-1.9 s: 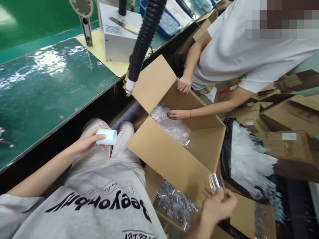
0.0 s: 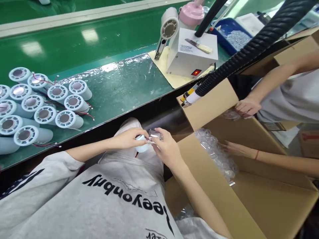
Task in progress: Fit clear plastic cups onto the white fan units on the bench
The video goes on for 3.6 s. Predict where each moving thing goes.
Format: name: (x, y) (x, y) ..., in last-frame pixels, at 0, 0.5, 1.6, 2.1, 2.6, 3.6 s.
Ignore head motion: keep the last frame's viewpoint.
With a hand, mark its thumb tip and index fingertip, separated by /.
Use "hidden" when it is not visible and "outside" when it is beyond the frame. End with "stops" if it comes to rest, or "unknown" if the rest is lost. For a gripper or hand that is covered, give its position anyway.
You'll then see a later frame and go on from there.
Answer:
pale blue-white cylindrical fan unit with wires: (142, 143) (146, 143) (149, 150) stops
clear plastic cup: (155, 135) (150, 143) (152, 150) stops
left hand: (149, 143)/(149, 141) (146, 155)/(155, 137) (144, 163)/(159, 140) (143, 163)/(157, 141) (140, 166)/(157, 143) (141, 166)/(155, 141)
right hand: (153, 142)/(147, 140) (155, 139)/(155, 147) (157, 154)/(156, 144) (160, 147)/(156, 144) (160, 151)/(156, 147) (152, 165)/(153, 143)

